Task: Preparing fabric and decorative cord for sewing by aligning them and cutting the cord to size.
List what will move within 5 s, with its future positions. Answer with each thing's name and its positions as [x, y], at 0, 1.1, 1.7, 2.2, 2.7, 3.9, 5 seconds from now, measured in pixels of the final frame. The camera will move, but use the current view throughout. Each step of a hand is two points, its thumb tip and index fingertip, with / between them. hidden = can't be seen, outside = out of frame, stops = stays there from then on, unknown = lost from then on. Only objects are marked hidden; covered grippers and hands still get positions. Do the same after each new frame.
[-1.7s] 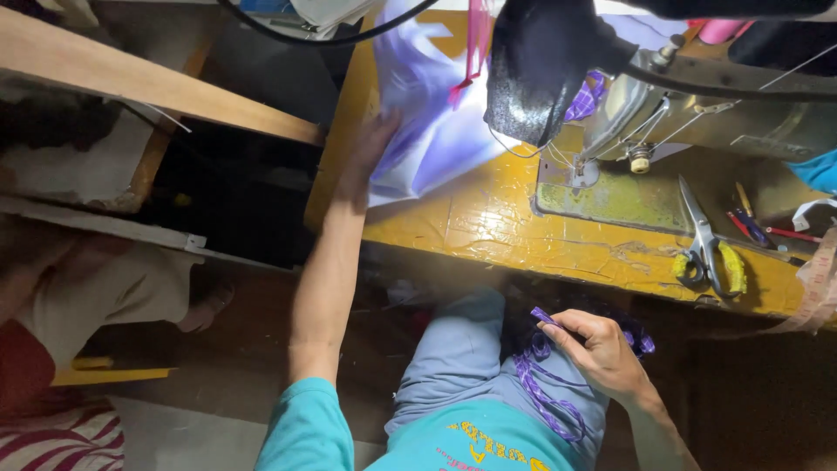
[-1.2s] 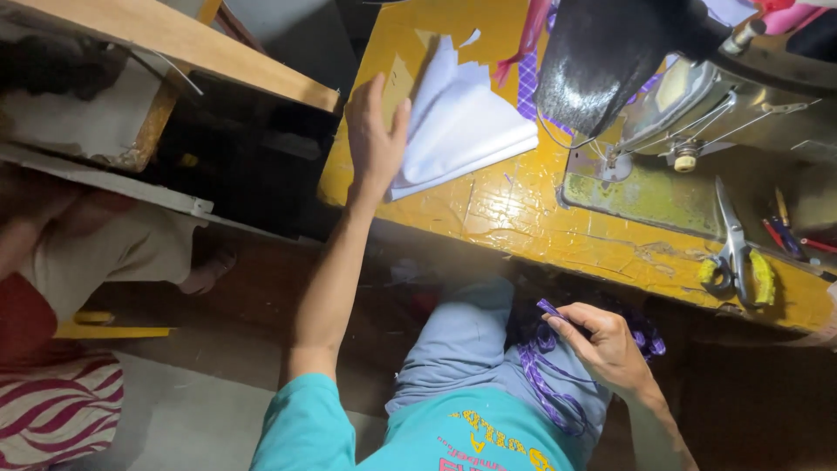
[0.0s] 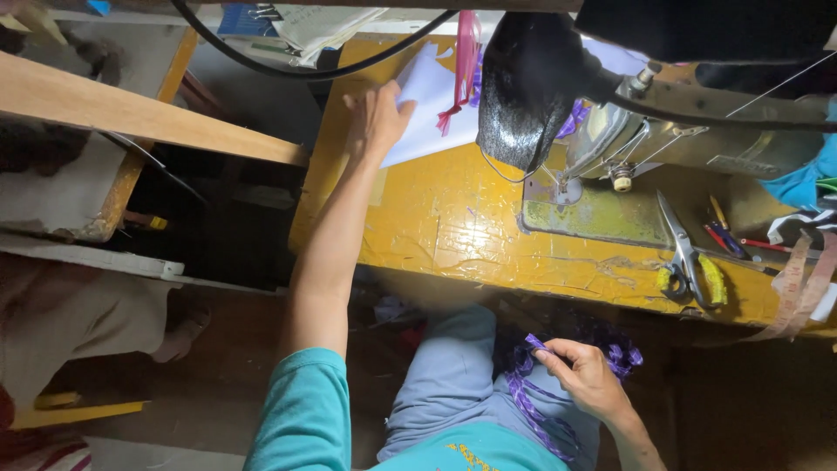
purple checked fabric cord: [523, 373] [539, 359] [545, 373] [554, 382] [590, 370] [538, 357] [527, 342]
stack of white fabric pieces: [418, 111] [392, 107] [392, 107] [392, 107] [392, 107] [396, 108] [376, 131]
white curved fabric cutout: hidden [456, 209] [457, 210] [462, 239] [475, 249] [454, 192] [479, 158]
left hand: [411, 104]/[400, 101] [460, 259]/[458, 236] [425, 156]/[423, 153] [459, 318]/[462, 318] [469, 164]/[474, 150] [384, 74]/[380, 56] [371, 117]/[369, 102]
right hand: [538, 353]/[543, 370] [534, 268]/[535, 260] [514, 273]/[514, 267] [521, 249]/[490, 267] [489, 306]/[495, 301] [504, 221]/[511, 202] [458, 212]/[466, 192]

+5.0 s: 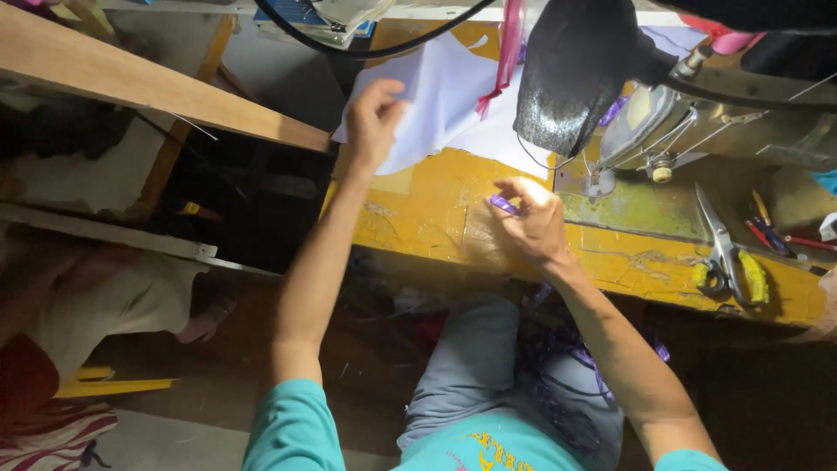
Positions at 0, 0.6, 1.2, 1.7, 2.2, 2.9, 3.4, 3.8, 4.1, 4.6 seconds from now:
purple checked fabric cord: [556, 334] [576, 354] [640, 355] [634, 363] [616, 371] [581, 376] [585, 382] [614, 329] [605, 363] [628, 348]
single white fabric panel: [412, 105] [452, 169] [557, 225] [530, 282] [536, 267] [518, 236] [520, 235] [519, 234] [520, 232] [530, 249]
left hand: [402, 104]/[401, 88] [470, 178]/[505, 153] [456, 193]/[470, 180] [519, 262]/[516, 225] [542, 288]/[550, 261] [523, 198]/[528, 180] [520, 160]/[512, 164] [521, 173]/[516, 175] [535, 164]/[542, 153] [562, 238]/[571, 228]
right hand: [488, 201]/[497, 180] [522, 228]/[518, 218] [681, 310]/[658, 272] [564, 419]/[550, 399] [606, 297]/[607, 279] [575, 332]/[600, 313] [573, 307]/[570, 305] [592, 309]/[587, 318] [607, 333]/[607, 338] [653, 282]/[634, 283]

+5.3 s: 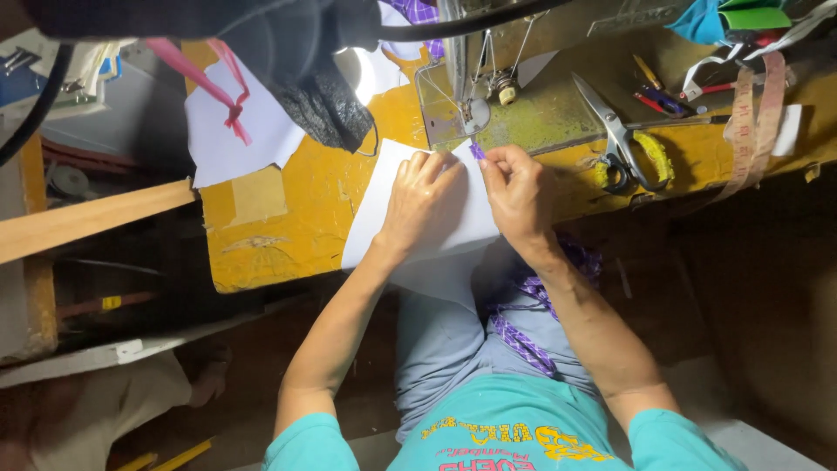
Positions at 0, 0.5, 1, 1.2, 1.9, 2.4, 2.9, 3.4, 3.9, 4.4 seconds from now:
purple checked fabric cord: [536, 285] [524, 279] [527, 276] [526, 274] [527, 272] [528, 270] stops
left hand: [456, 182]/[458, 171] [459, 173]/[468, 158] [452, 173]/[461, 160] [451, 172]/[463, 156] [456, 171]/[466, 151] [456, 172]/[466, 149] [456, 172]/[466, 150] [456, 172]/[466, 149] [461, 159]/[470, 139] [459, 152]/[469, 135]
right hand: [486, 163]/[488, 161] [477, 179]/[477, 165] [480, 177]/[473, 163] [476, 174]/[471, 161] [476, 170]/[472, 161] [477, 168]/[472, 158] [476, 168]/[472, 156] [475, 168]/[472, 155] [478, 156]/[474, 147] [479, 147]/[473, 141]

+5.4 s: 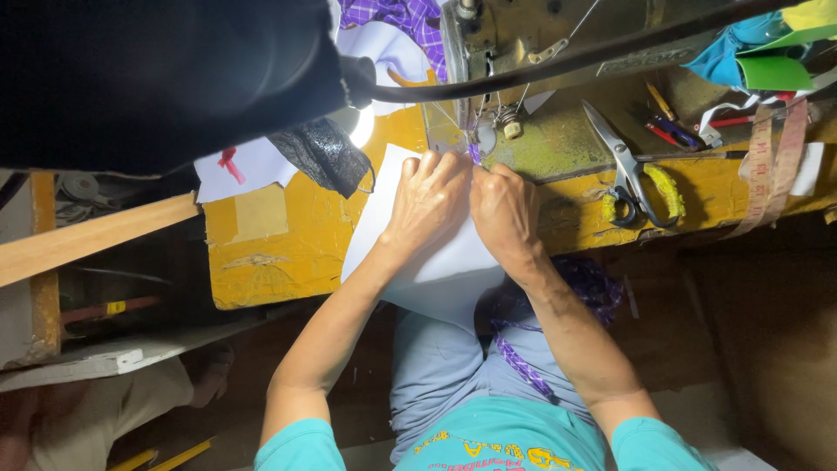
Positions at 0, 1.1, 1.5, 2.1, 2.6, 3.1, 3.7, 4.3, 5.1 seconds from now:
purple checked fabric cord: [530, 304] [525, 316] [523, 317] [525, 305] [522, 301] [523, 301] [522, 292] [520, 285] [517, 271]
single white fabric panel: [429, 238] [431, 238] [434, 237] [424, 237] [427, 239] [427, 238] [429, 232] [424, 224] [416, 224]
left hand: [458, 180]/[467, 168] [458, 172]/[465, 166] [459, 172]/[467, 160] [478, 210]/[491, 201] [464, 205]/[471, 181] [464, 205]/[478, 179] [461, 201]/[481, 173] [454, 186]/[473, 160] [453, 200]/[472, 173]
right hand: [480, 183]/[475, 182] [480, 176]/[474, 175] [481, 172]/[473, 170] [505, 199]/[496, 177] [489, 204]/[487, 192] [482, 218]/[482, 208] [483, 216]/[483, 206] [474, 204]/[478, 194] [493, 196]/[487, 182]

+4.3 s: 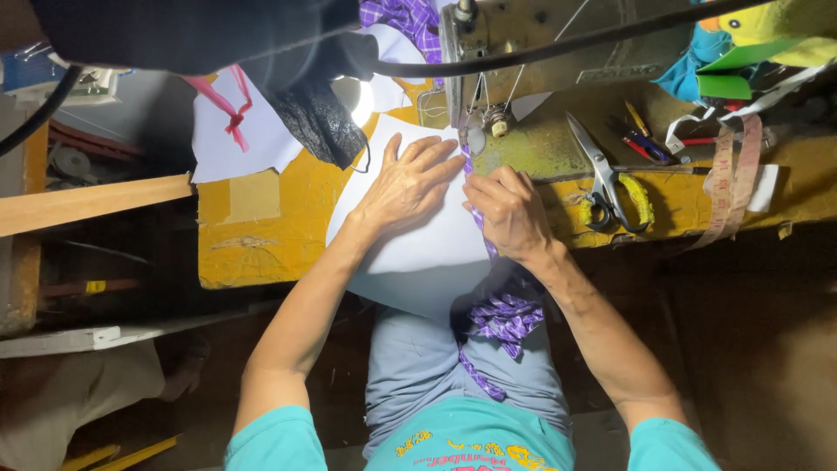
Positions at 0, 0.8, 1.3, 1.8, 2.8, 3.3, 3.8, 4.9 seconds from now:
purple checked fabric cord: [501, 281] [498, 266] [479, 239] [479, 232] [476, 233] [477, 231] [478, 229] [482, 192]
single white fabric panel: [413, 218] [406, 217] [406, 216] [405, 210] [403, 208] [403, 202] [405, 192] [442, 186]
left hand: [444, 184]/[463, 161] [443, 196]/[462, 172] [444, 195]/[465, 174] [443, 181]/[463, 162] [440, 196]/[459, 175] [438, 192]/[465, 174] [437, 173]/[463, 156] [481, 193]/[488, 159]
right hand: [462, 202]/[466, 193] [480, 194]/[475, 180] [461, 222]/[463, 211] [460, 212]/[464, 199] [465, 219]/[462, 210] [469, 216]/[462, 209] [473, 195]/[461, 192] [477, 190]/[491, 199]

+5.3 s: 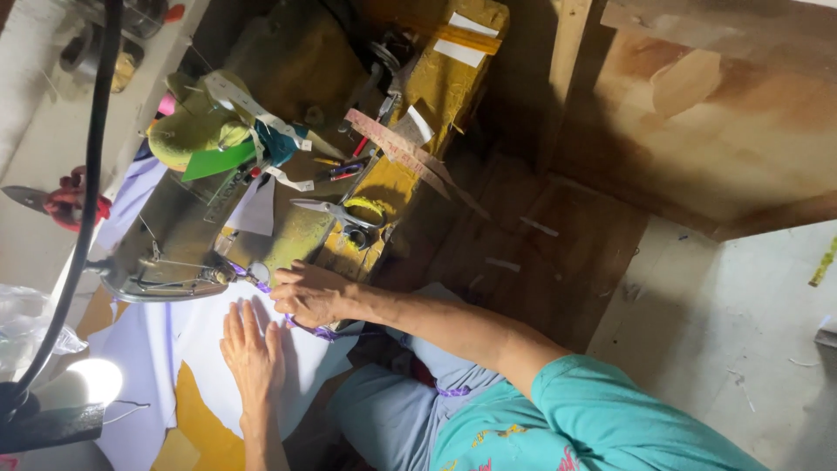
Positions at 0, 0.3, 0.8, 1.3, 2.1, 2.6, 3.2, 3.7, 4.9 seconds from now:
purple checked fabric cord: [290, 321] [298, 322] [293, 320] [295, 337] [298, 330] [295, 330] [301, 321] [288, 318] [296, 331]
single white fabric panel: [249, 353] [256, 353] [246, 350] [246, 363] [235, 365] [231, 366] [224, 358] [228, 364] [228, 365]
left hand: [275, 321]/[249, 297] [270, 324]/[247, 302] [252, 323]/[224, 308] [272, 334]/[260, 318] [264, 334]/[252, 316] [264, 335]/[259, 312] [241, 327]/[244, 304] [261, 339]/[256, 321] [253, 337]/[254, 312]
right hand: [278, 309]/[296, 312] [283, 310]/[292, 312] [281, 333]/[293, 309] [279, 344]/[275, 331] [285, 331]/[276, 329] [283, 329]/[278, 328] [276, 319]/[274, 314] [261, 318]/[253, 313] [293, 326]/[286, 331]

